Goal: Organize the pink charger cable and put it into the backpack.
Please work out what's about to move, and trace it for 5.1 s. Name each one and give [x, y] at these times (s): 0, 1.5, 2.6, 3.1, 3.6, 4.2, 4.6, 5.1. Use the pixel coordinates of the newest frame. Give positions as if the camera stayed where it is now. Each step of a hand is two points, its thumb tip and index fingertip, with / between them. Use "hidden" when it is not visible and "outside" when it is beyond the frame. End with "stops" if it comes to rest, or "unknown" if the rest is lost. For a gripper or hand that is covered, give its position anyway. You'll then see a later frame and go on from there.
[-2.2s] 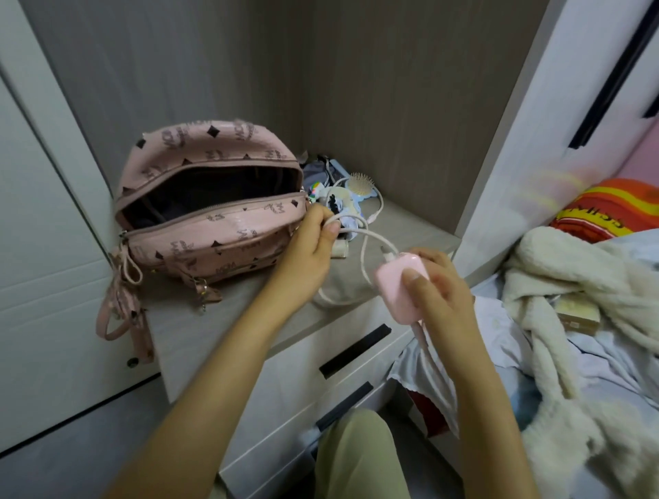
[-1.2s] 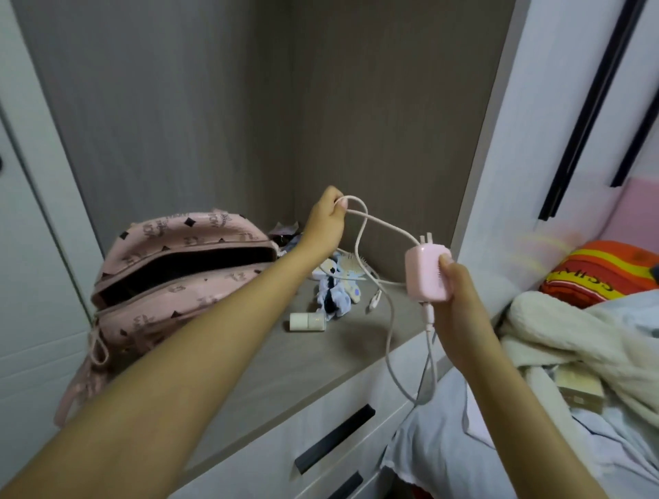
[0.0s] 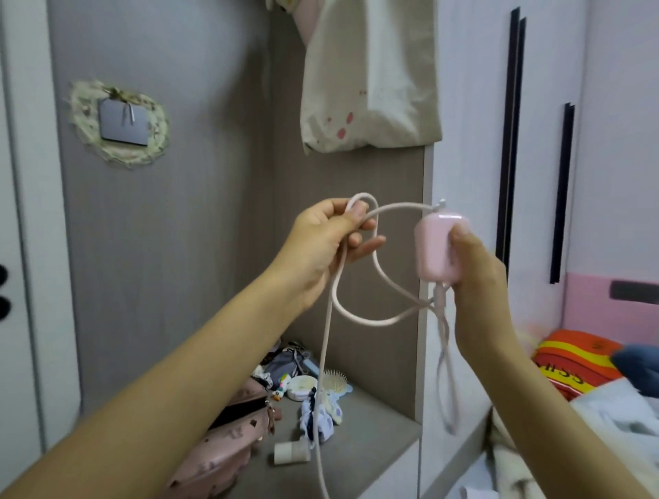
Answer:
pink charger with cable: [440, 249] outside outside outside outside outside outside outside
left hand: [365, 206]/[371, 208] outside outside outside outside outside outside outside
right hand: [448, 226]/[428, 242] outside outside unknown

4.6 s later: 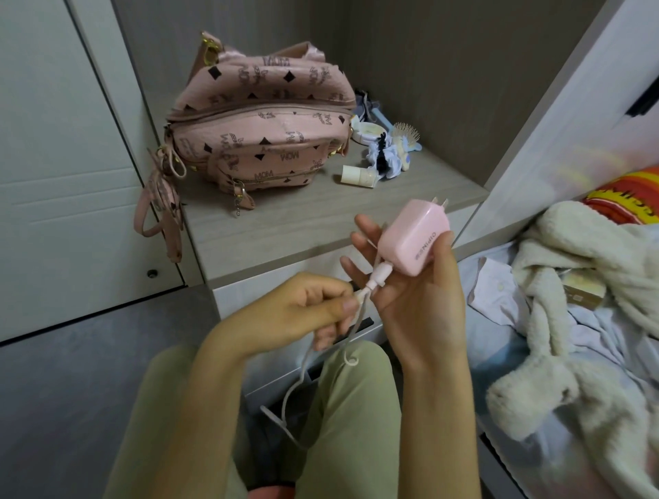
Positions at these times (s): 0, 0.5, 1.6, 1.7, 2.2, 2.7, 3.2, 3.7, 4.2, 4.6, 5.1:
pink charger with cable: [413, 238] [383, 296] [317, 306] [317, 295] [322, 249] [334, 292] [350, 280] [355, 273] [388, 242] [366, 230] [372, 242]
left hand: [365, 305]/[352, 328] [336, 308]/[307, 320] [322, 301]/[319, 291] [321, 276]/[316, 279] [309, 223]/[303, 253] [303, 255]/[306, 263] [342, 248]/[340, 255] [347, 255]/[358, 255] [355, 266]/[363, 272] [367, 278]/[371, 276] [355, 287]/[362, 284]
right hand: [440, 229]/[384, 213] [396, 257]/[342, 279] [309, 331]/[317, 303] [328, 300]/[337, 274] [333, 279]/[350, 213] [340, 320]/[335, 269] [343, 308]/[333, 261] [344, 294]/[342, 252] [395, 249]/[400, 232] [393, 235]/[363, 249] [401, 233]/[365, 251]

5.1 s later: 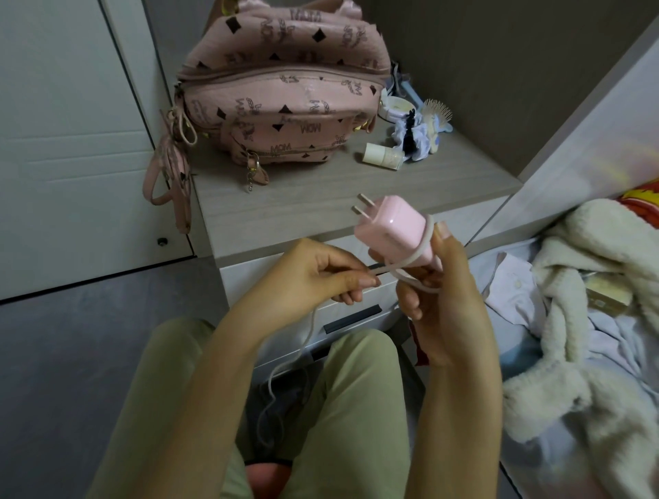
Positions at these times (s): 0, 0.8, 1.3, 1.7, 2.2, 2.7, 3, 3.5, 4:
pink charger with cable: [396, 233] [362, 323] [347, 307] [380, 266] [410, 229] [391, 224] [372, 270] [360, 317] [357, 276]
left hand: [372, 280]/[380, 277] [348, 288]/[344, 285] [344, 261]/[345, 270] [362, 255]/[374, 244] [364, 268]/[372, 266] [349, 275]/[352, 287] [329, 275]/[340, 280] [351, 280]/[356, 280] [374, 303]/[375, 258]
right hand: [430, 225]/[388, 242] [376, 331]/[356, 299] [352, 323]/[343, 275] [368, 285]/[380, 237] [415, 233]/[419, 215] [426, 219]/[391, 239] [403, 257]/[372, 280] [369, 321]/[351, 286] [359, 291]/[356, 248]

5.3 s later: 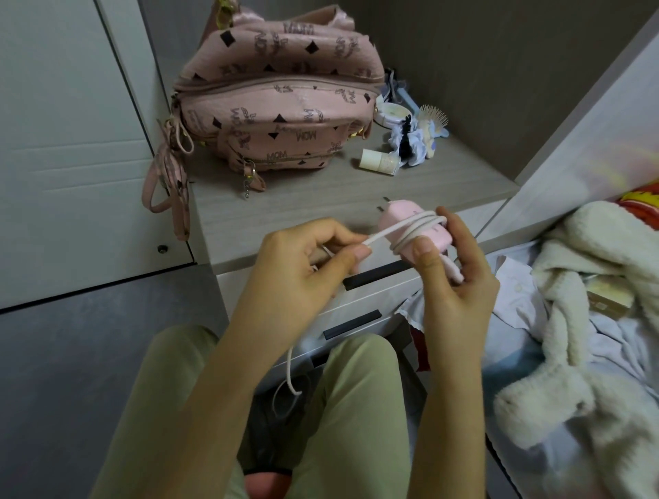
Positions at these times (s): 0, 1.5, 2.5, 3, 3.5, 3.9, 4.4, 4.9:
pink charger with cable: [413, 231] [380, 230] [342, 358] [367, 287] [412, 243] [391, 258] [383, 353] [378, 308]
left hand: [360, 247]/[373, 244] [345, 266]/[351, 263] [332, 305]/[320, 303] [360, 275]/[376, 269] [352, 292]/[361, 301] [348, 294]/[359, 315] [366, 289]/[350, 297] [374, 273]/[380, 279]
right hand: [420, 241]/[438, 210] [409, 232]/[382, 210] [349, 328]/[329, 325] [368, 273]/[355, 256] [447, 237]/[403, 244] [421, 240]/[374, 265] [395, 344]/[376, 307] [370, 296]/[361, 289]

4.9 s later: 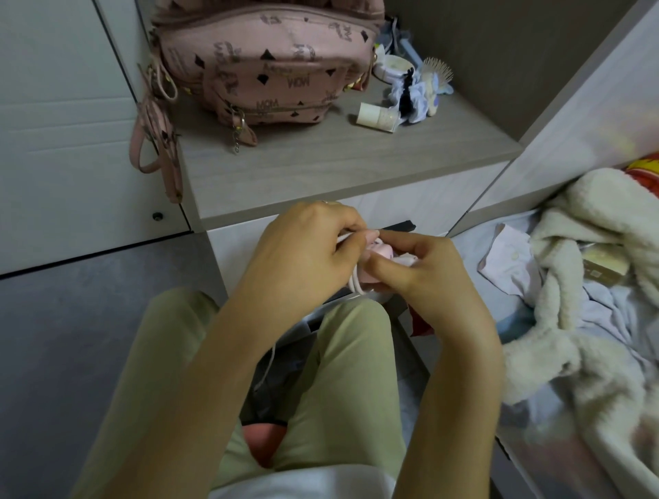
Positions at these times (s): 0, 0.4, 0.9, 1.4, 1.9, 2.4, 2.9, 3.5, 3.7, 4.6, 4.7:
pink charger with cable: [371, 263] [386, 218] [408, 197] [382, 267] [359, 290] [383, 220] [412, 199] [367, 293] [355, 297] [400, 205] [409, 201]
left hand: [368, 228]/[374, 235] [380, 231]/[386, 222] [347, 247]/[349, 257] [331, 258]/[307, 272] [369, 238]/[358, 244] [372, 219]/[384, 220] [355, 247]/[365, 258] [333, 253]/[318, 256] [340, 246]/[329, 239] [367, 224]/[375, 231] [364, 234]/[374, 240]
right hand: [363, 251]/[353, 244] [404, 207]/[390, 211] [442, 190]/[397, 205] [403, 239]/[368, 263] [369, 266]/[351, 283] [402, 208]/[379, 218] [434, 197]/[401, 213] [374, 257]/[355, 294] [369, 263]/[346, 267] [427, 200]/[389, 206] [433, 197]/[399, 206]

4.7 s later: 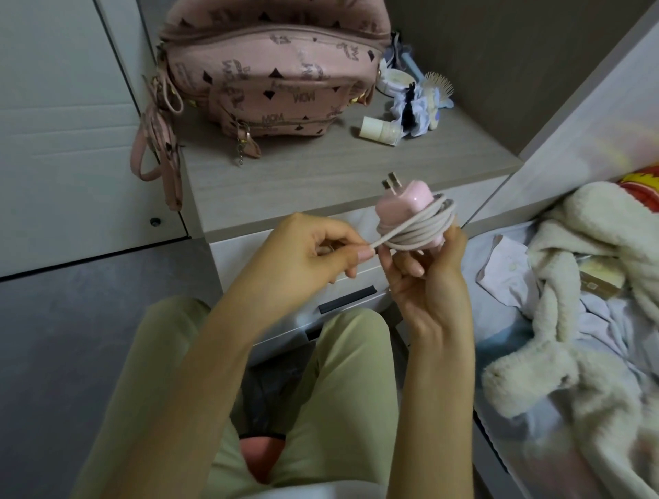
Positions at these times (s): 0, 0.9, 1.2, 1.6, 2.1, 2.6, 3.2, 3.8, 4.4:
pink charger with cable: [413, 217] [370, 305] [352, 283] [360, 226] [363, 35] outside outside outside [300, 26]
pink patterned backpack: [274, 57] [274, 57] [274, 57] [274, 57] [274, 57] [274, 57] [269, 20] [276, 41] [275, 29]
left hand: [368, 250]/[378, 256] [343, 275]/[349, 256] [341, 241]/[346, 234] [382, 278]/[376, 187] [386, 58]/outside outside outside [251, 79]/outside [250, 66]/outside
right hand: [436, 213]/[402, 221] [375, 280]/[347, 269] [367, 265]/[345, 250] [383, 218]/[369, 203] outside outside outside outside [324, 41]/[316, 4]

